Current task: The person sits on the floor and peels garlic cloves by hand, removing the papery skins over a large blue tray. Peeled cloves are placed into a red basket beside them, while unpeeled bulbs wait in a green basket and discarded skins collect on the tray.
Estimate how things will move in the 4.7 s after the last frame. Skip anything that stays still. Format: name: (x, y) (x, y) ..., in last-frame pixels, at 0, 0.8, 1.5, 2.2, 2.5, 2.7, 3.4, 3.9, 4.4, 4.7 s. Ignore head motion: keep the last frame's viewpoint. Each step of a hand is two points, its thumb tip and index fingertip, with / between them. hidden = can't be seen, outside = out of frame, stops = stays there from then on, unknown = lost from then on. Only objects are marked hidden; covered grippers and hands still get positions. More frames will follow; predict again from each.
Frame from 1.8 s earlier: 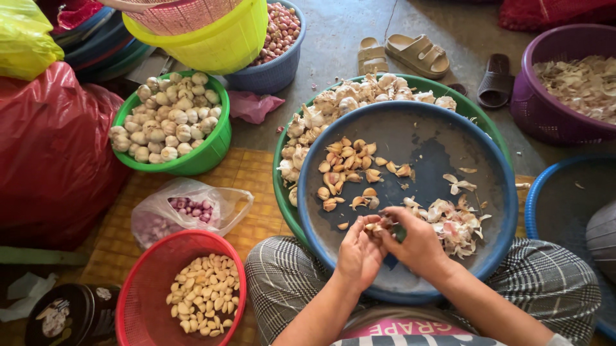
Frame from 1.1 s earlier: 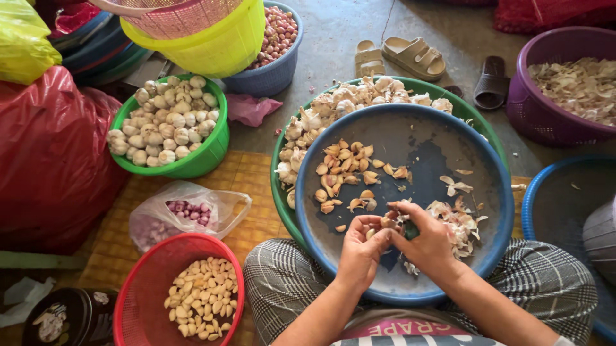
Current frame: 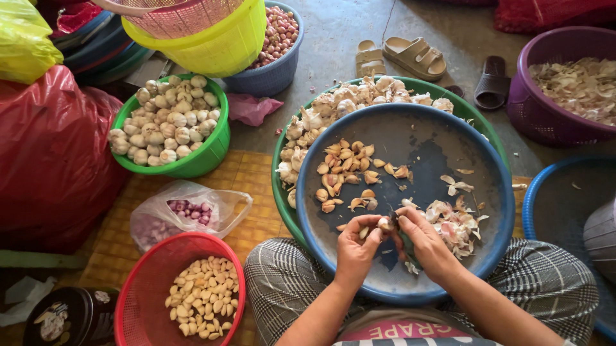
small green-handled knife: (403, 239) (399, 232) (406, 226) (406, 221) (412, 218) (429, 209) (353, 243) (364, 202) (377, 197) (398, 193)
left hand: (381, 231)/(380, 221) (381, 232)/(377, 223) (380, 228)/(376, 219) (382, 230)/(383, 220) (379, 225)/(388, 220) (374, 226)/(385, 215) (329, 237)/(332, 230) (269, 247)/(264, 234) (339, 212)/(337, 204) (350, 197)/(347, 195)
right hand: (400, 220)/(390, 224) (391, 236)/(387, 218) (391, 231)/(394, 220) (395, 227)/(391, 229) (402, 224)/(395, 225) (414, 211)/(410, 209) (342, 251)/(333, 227) (355, 207)/(354, 194) (371, 202)/(370, 192) (392, 199)/(387, 177)

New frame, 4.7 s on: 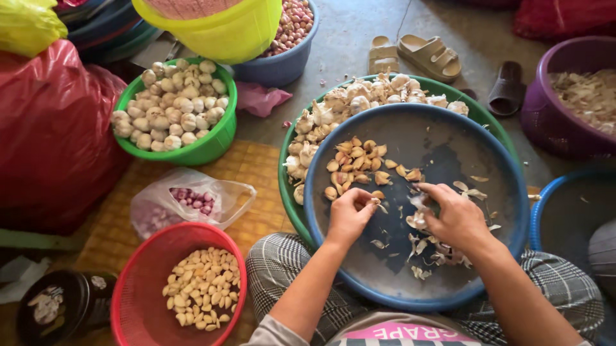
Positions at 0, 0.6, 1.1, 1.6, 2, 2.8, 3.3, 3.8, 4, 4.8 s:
small green-handled knife: (431, 205) (407, 213) (409, 215) (419, 210) (427, 217) (451, 236) (471, 221) (450, 240) (457, 244) (472, 247)
garlic clove: (374, 201) (390, 210) (395, 215) (407, 214) (416, 218) (432, 225) (414, 222) (423, 231) (432, 234) (442, 238)
left hand: (373, 204)/(370, 201) (390, 212)/(386, 209) (398, 220)/(390, 215) (407, 220)/(403, 211) (413, 223)/(417, 222) (430, 235)/(432, 224) (410, 227)/(414, 216) (420, 231)/(418, 221) (430, 240)/(429, 224) (444, 243)/(440, 233)
right hand: (423, 210)/(419, 186) (403, 218)/(399, 200) (404, 218)/(404, 201) (416, 211)/(412, 208) (427, 219)/(422, 222) (449, 218)/(437, 227) (459, 217)/(456, 191) (441, 244)/(435, 225) (450, 246)/(440, 228) (465, 247)/(456, 232)

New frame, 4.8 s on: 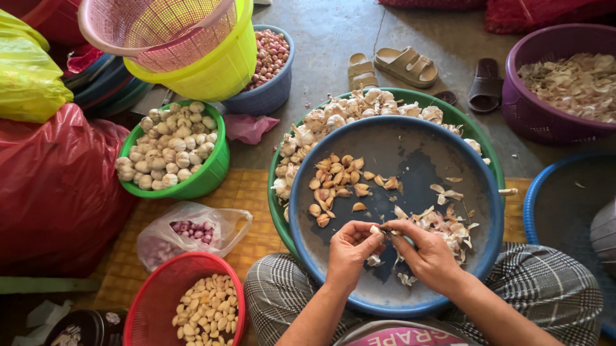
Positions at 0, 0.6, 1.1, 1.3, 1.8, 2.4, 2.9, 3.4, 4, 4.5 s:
small green-handled knife: (400, 237) (395, 226) (397, 249) (399, 246) (398, 243) (394, 231) (412, 223) (405, 235) (445, 217) (422, 226)
garlic clove: (376, 232) (380, 230) (382, 236) (381, 231) (380, 234) (378, 231) (364, 229) (378, 236) hidden hidden
left hand: (378, 236)/(377, 228) (379, 236)/(373, 225) (387, 240)/(381, 237) (382, 236)/(378, 234) (374, 238)/(374, 231) (376, 235)/(378, 227) (361, 229)/(366, 219) (376, 238)/(379, 226) (334, 224)/(333, 219) (342, 239)/(339, 236)
right hand: (394, 238)/(387, 226) (399, 233)/(386, 220) (393, 234)/(383, 229) (397, 233)/(384, 228) (397, 231)/(384, 227) (395, 230)/(385, 224) (413, 224)/(402, 213) (388, 239)/(393, 207) (426, 212)/(435, 196) (411, 227)/(412, 207)

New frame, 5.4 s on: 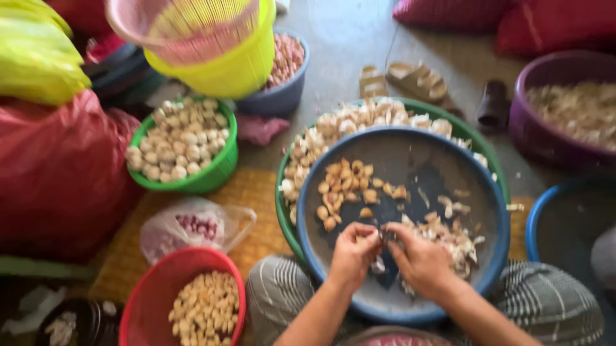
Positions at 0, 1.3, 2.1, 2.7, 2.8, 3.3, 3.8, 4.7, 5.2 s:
small green-handled knife: (393, 238) hidden (395, 234) (401, 233) (403, 233) (401, 245) (400, 249) (399, 247) (406, 246)
garlic clove: hidden (375, 236) (364, 244) (365, 248) (365, 249) (366, 252) (365, 255) (364, 255) (370, 271)
garlic clove: (379, 235) (400, 229) (389, 236) (382, 236) (382, 235) (386, 241) stops
left hand: (374, 234)/(372, 232) (396, 224)/(394, 219) (385, 239)/(380, 235) (379, 238)/(375, 233) (380, 237)/(377, 231) (384, 245)/(381, 240) stops
right hand: (390, 245)/(389, 228) (410, 226)/(404, 229) (399, 242)/(387, 229) (402, 238)/(393, 226) (405, 240)/(395, 225) (396, 244)/(392, 230) (396, 251)/(392, 236) (395, 248)/(390, 237) (390, 248)/(387, 242)

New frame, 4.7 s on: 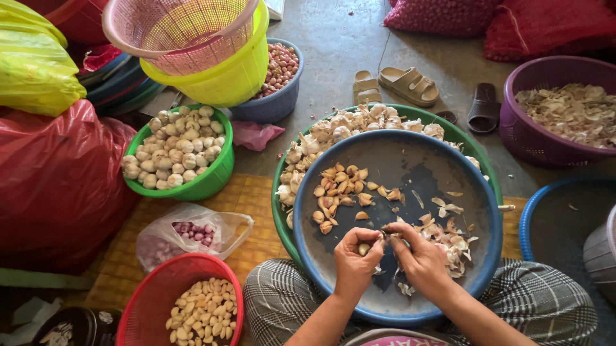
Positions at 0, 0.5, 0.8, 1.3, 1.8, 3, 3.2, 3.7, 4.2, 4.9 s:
small green-handled knife: (398, 239) (405, 239) (406, 240) (403, 234) (423, 237) (377, 258) (367, 278) (372, 298) (378, 294) (393, 269)
garlic clove: (364, 249) (370, 264) (374, 274) (374, 274) (374, 274) hidden hidden hidden hidden hidden
garlic clove: (383, 237) (385, 234) (384, 238) (386, 237) (372, 243) (349, 271) (350, 278) hidden hidden hidden
left hand: (381, 239)/(378, 236) (381, 239)/(378, 232) (377, 239)/(378, 235) (379, 240)/(385, 233) (366, 243)/(374, 237) (341, 266)/(347, 260) (348, 272)/(353, 268) (329, 299)/(338, 293) (294, 291)/(289, 280) (370, 288)/(361, 270)
right hand: (394, 241)/(389, 230) (389, 241)/(386, 236) (393, 240)/(392, 237) (393, 240)/(389, 241) (408, 230)/(407, 230) (368, 265)/(363, 245) (356, 284)/(354, 257) (364, 303)/(358, 284) (371, 304)/(366, 281) (373, 281)/(372, 267)

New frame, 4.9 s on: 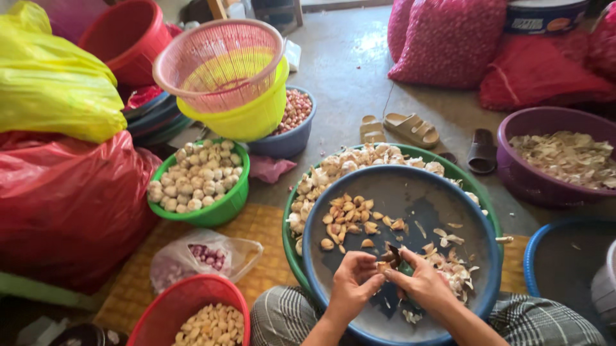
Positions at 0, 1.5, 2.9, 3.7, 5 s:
small green-handled knife: (401, 262) (411, 236) (394, 242) (394, 251) (427, 239)
garlic clove: (382, 267) (399, 234) (387, 247) (377, 247) (373, 251)
left hand: (381, 275)/(373, 260) (397, 237)/(392, 235) (382, 244)/(385, 242) (377, 250)/(376, 240) (368, 249)/(374, 240)
right hand: (383, 272)/(382, 262) (410, 241)/(406, 224) (395, 246)/(390, 245) (390, 253)/(386, 242) (410, 239)/(414, 226)

